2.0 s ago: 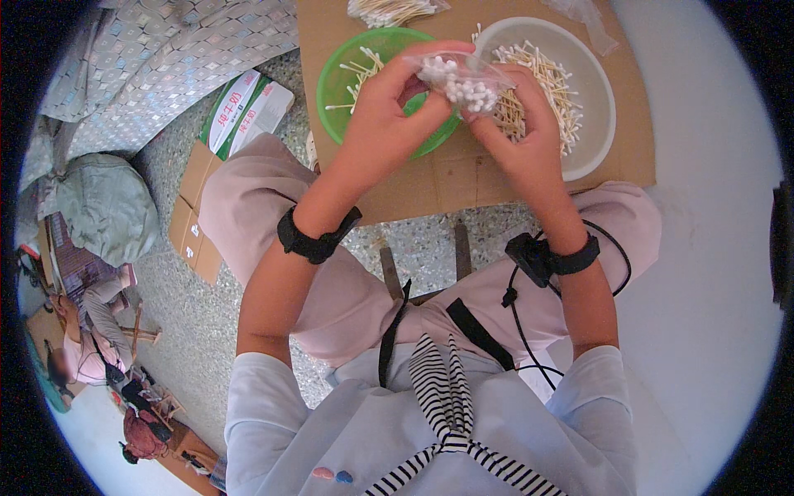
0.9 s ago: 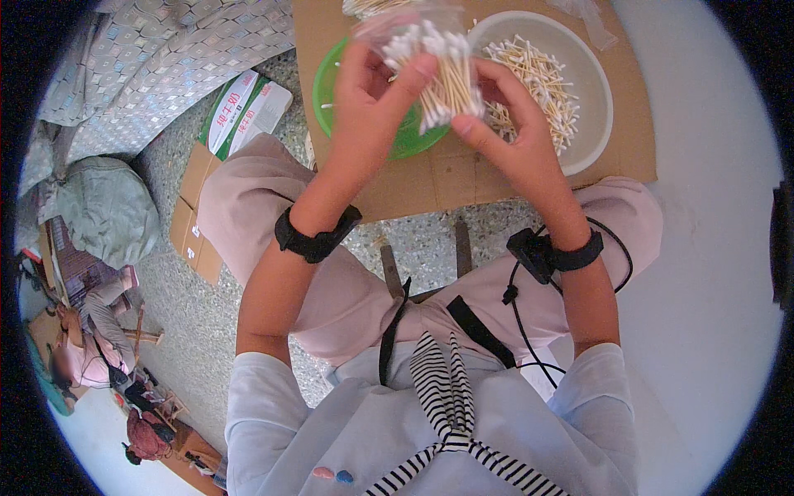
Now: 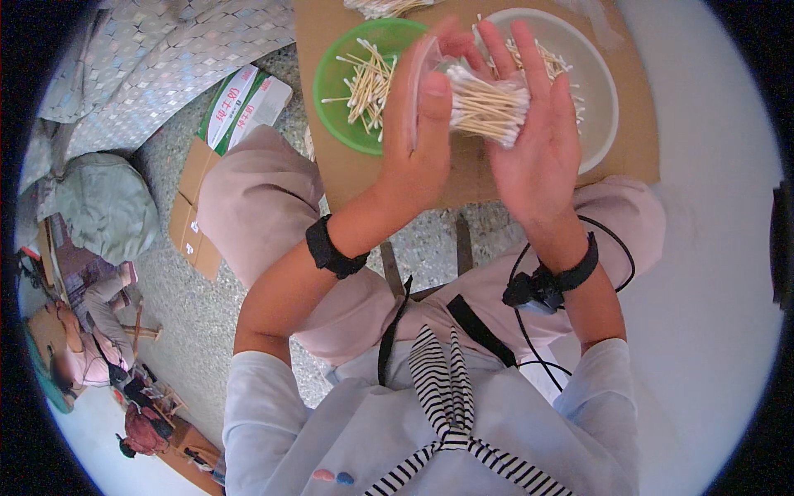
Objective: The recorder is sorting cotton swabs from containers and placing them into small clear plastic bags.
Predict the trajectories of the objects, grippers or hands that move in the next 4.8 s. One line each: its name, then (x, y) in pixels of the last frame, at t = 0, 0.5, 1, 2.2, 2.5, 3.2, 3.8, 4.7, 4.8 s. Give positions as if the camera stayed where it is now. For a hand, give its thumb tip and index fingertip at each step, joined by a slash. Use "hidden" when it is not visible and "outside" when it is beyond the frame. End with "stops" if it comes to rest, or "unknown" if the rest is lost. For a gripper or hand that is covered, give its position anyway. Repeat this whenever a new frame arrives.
clear plastic bag of cotton swabs: (478, 104) (498, 121) (497, 116) (452, 69) stops
handful of cotton swabs: hidden hidden hidden hidden (508, 55) (561, 39) hidden hidden hidden
left hand: (444, 81)/(457, 31) (446, 67)/(469, 61) (459, 57)/(482, 61) (434, 45)/(436, 15) (452, 48)/(463, 32) (452, 53)/(466, 50) (419, 36)/(434, 35) (443, 49)/(455, 46) (444, 50)/(456, 47)
right hand: (573, 74)/(520, 24) (574, 73)/(509, 32) (581, 68)/(516, 29) (492, 99)/(523, 24) (501, 88)/(517, 28) (545, 51)/(552, 42) (569, 67)/(551, 55) (513, 98)/(523, 32) (514, 95)/(524, 30)

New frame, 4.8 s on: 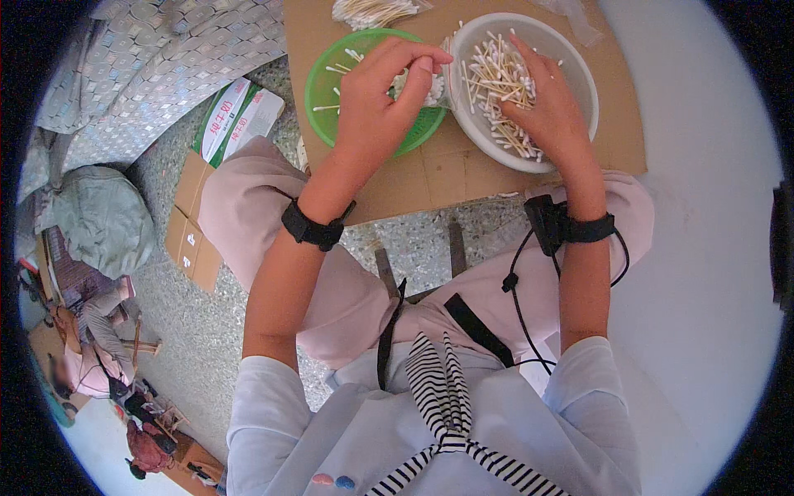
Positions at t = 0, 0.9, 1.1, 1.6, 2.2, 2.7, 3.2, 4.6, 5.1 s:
clear plastic bag of cotton swabs: (433, 87) (433, 87) (433, 87) (433, 87) (433, 87) (433, 87) (433, 87) (460, 139) (463, 134)
single cotton swab: hidden hidden hidden (524, 36) (483, 67) (443, 61) (460, 60) (487, 123) hidden
left hand: (426, 64)/(440, 60) (430, 70)/(444, 67) (428, 67)/(443, 70) (439, 51)/outside (476, 95)/(469, 87) (440, 65)/(429, 56) (444, 73)/(451, 55) (467, 162)/(487, 92) (473, 153)/(490, 90)
right hand: (504, 107)/(514, 38) (532, 61)/(535, 54) (538, 58)/(532, 45) (525, 57)/(520, 41) (487, 76)/(486, 60) (462, 89)/(463, 79) (505, 67)/(500, 58) (504, 123)/(518, 104) (482, 138)/(490, 123)

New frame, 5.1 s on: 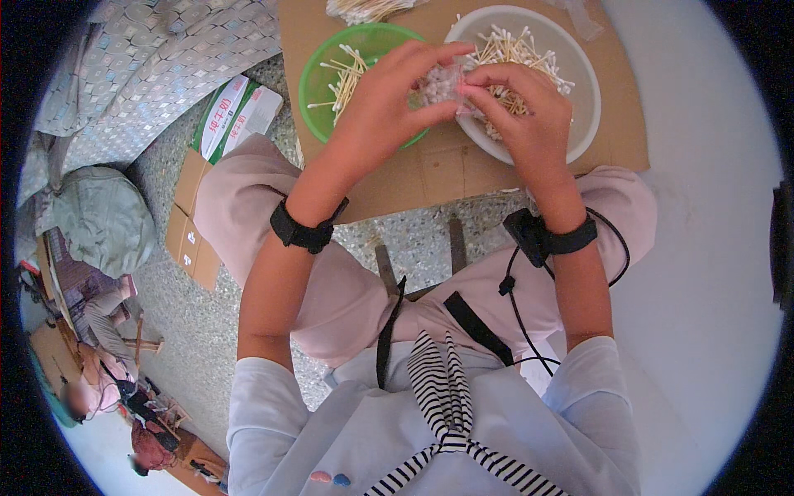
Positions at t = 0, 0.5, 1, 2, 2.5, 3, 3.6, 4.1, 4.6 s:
clear plastic bag of cotton swabs: (444, 84) (439, 75) (422, 76) (422, 76) (422, 76) (422, 76) (422, 76) (422, 76) (429, 80)
single cotton swab: hidden hidden hidden (535, 52) (515, 49) (480, 72) (449, 60) (491, 58) (483, 71)
left hand: (460, 112)/(470, 51) (452, 104)/(453, 43) (456, 77)/outside (423, 57)/(412, 37) (475, 108)/(485, 58) (462, 88)/(462, 75) (429, 60)/(420, 55) (447, 124)/(445, 41) (444, 118)/(445, 48)
right hand: (466, 94)/(473, 81) (458, 99)/(455, 83) (498, 92)/(504, 57) (516, 59)/(520, 48) (521, 59)/(521, 46) (480, 79)/(471, 66) (470, 87)/(471, 81) (522, 66)/(524, 58) (504, 85)/(513, 71)

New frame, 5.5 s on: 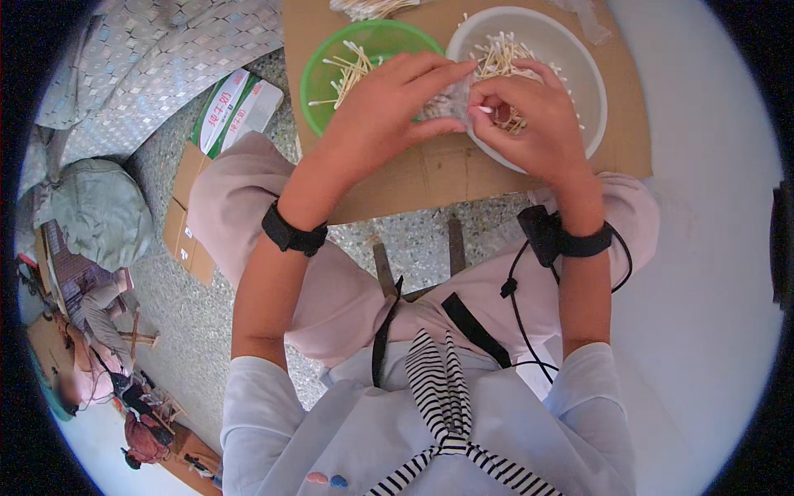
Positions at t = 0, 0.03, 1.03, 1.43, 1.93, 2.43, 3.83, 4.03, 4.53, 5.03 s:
clear plastic bag of cotton swabs: (447, 100) (445, 99) (435, 82) (432, 89) (432, 89) (432, 89) (432, 89) (432, 89) (432, 89) (450, 107)
single cotton swab: hidden hidden hidden hidden (531, 59) (546, 50) (454, 79) (465, 79) (510, 72) hidden
left hand: (455, 127)/(473, 66) (455, 126)/(473, 65) (446, 110)/(454, 48) (453, 119)/(452, 42) (387, 42)/(410, 17) (400, 48)/(424, 26) (438, 80)/(447, 73) (447, 88)/(464, 74) (459, 117)/(467, 49) (460, 126)/(476, 78)
right hand: (476, 115)/(476, 99) (472, 115)/(472, 99) (457, 118)/(448, 82) (516, 80)/(512, 54) (522, 67)/(528, 55) (536, 62)/(540, 46) (472, 108)/(472, 84) (500, 94)/(509, 56) (537, 79)/(532, 66) (477, 112)/(475, 99)

